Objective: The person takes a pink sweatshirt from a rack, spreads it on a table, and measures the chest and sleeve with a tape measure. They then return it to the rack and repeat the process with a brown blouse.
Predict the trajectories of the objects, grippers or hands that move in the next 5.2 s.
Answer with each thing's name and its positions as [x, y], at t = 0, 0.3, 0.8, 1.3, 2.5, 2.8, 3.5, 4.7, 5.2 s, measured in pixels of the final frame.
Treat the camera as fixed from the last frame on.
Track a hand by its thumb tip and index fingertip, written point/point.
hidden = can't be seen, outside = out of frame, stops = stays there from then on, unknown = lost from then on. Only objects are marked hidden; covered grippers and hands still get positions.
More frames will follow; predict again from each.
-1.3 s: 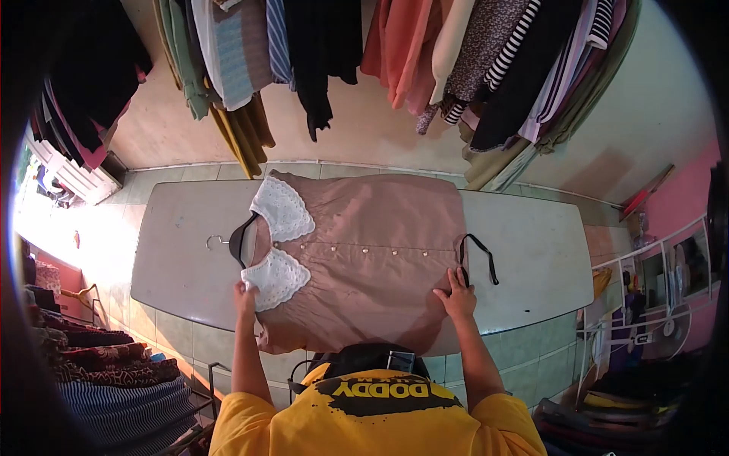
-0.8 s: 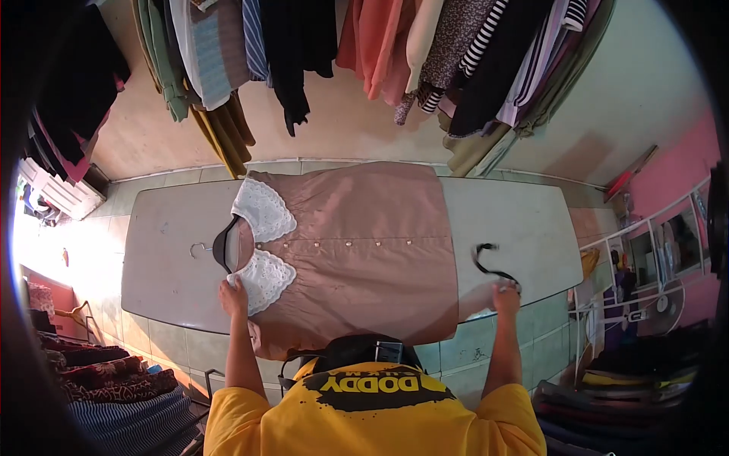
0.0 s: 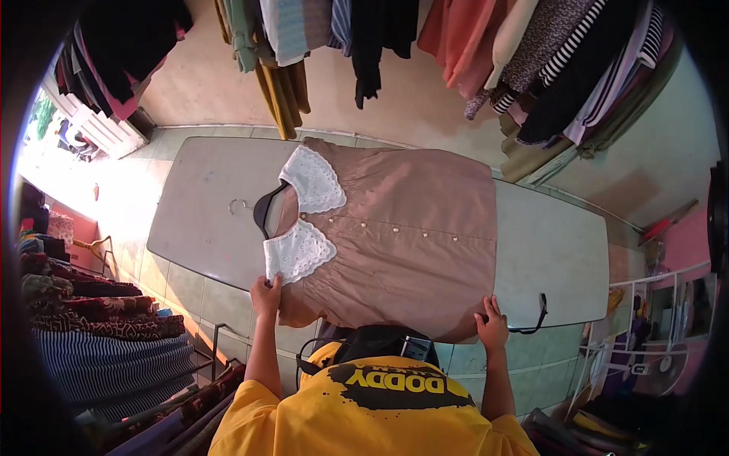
small black tape measure with strap: [486, 318] [476, 307] [459, 303] [384, 288] [465, 279] [508, 281] [506, 280] [533, 265] [607, 267]
left hand: [279, 275]/[269, 284] [287, 297]/[278, 298] [267, 304]/[257, 293] [373, 290]/[376, 290] [260, 241]/[260, 245] [260, 240]/[261, 245] [260, 240]/[261, 245] [269, 242]/[261, 247] [271, 243]/[260, 249]
right hand: [476, 316]/[486, 298] [464, 305]/[477, 288] [446, 302]/[455, 286] [370, 293]/[380, 276] [457, 278]/[459, 276] [498, 280]/[502, 278] [498, 281]/[502, 280] [528, 269]/[540, 255] [596, 262]/[613, 261]

